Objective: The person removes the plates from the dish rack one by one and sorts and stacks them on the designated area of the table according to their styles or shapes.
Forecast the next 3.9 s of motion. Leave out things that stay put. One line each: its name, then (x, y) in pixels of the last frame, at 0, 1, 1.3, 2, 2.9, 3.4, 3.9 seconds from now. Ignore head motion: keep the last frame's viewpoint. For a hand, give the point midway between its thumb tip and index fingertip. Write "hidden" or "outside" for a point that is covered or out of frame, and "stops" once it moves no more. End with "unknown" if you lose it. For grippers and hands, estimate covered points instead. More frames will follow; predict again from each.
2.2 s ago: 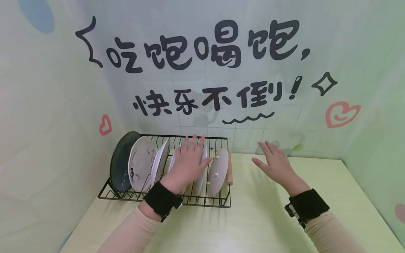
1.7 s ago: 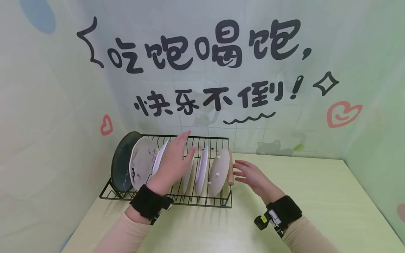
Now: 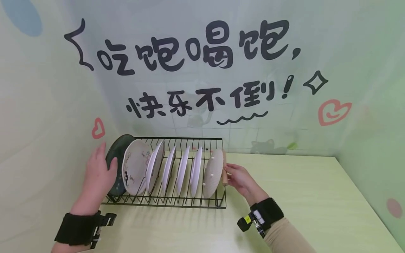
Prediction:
dark blue plate with white blossoms: (118, 163) (116, 164) (116, 164) (110, 157) (92, 134) (95, 121) (142, 135)
left hand: (111, 149) (110, 165) (110, 166) (99, 164) (83, 147) (90, 140) (123, 146)

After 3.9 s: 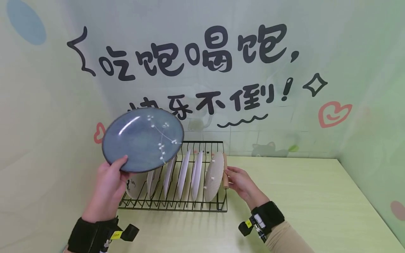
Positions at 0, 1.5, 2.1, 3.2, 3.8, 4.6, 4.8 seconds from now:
dark blue plate with white blossoms: (143, 140) (203, 172) (212, 176) (218, 181) (226, 178) (265, 163) (266, 169)
left hand: (124, 150) (178, 171) (186, 173) (194, 176) stops
right hand: (221, 167) (235, 162) (237, 166) (242, 176) (252, 175) (281, 173) (279, 181)

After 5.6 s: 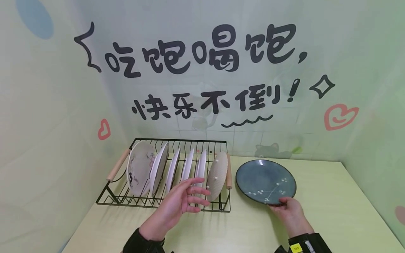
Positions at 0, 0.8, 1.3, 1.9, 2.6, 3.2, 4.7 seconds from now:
left hand: (197, 177) (198, 179) (197, 180) (196, 180) (196, 180) (196, 180) (144, 155)

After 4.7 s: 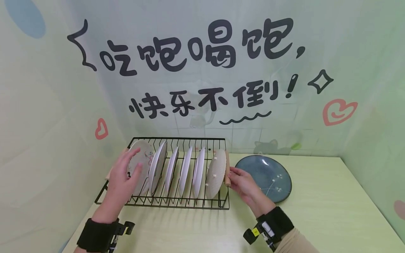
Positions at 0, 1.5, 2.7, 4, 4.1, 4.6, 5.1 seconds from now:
white plate with cartoon pattern: (140, 167) (140, 168) (140, 167) (138, 166) (139, 166) (132, 158) (126, 152)
left hand: (141, 154) (129, 156) (128, 156) (124, 158) (125, 158) (118, 151) (110, 150)

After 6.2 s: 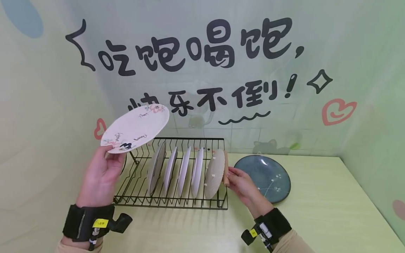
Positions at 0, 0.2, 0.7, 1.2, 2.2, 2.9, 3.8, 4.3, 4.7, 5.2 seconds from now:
white plate with cartoon pattern: (135, 129) (140, 130) (159, 132) (183, 134) (213, 150) (223, 160) (246, 151) (259, 153) (264, 156) (266, 161)
left hand: (113, 138) (117, 140) (134, 137) (156, 138) (185, 149) (192, 157) (188, 155) (160, 142) (125, 140) (118, 160)
right hand: (223, 169) (223, 169) (223, 169) (223, 169) (243, 150) (246, 156) (266, 153) (278, 157) (281, 161) (283, 167)

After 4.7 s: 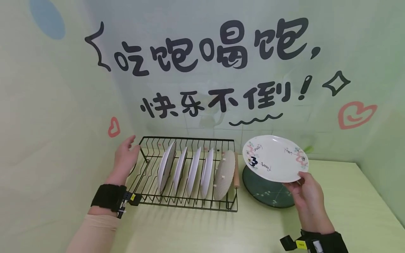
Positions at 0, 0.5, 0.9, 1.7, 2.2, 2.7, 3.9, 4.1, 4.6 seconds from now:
white plate with cartoon pattern: (275, 159) (277, 164) (276, 169) (274, 178) (273, 177) (273, 180) stops
left hand: (137, 138) (130, 158) stops
right hand: (293, 164) (295, 171) (293, 176) (287, 183) (287, 184) (289, 186) (294, 193) (294, 193) (289, 187)

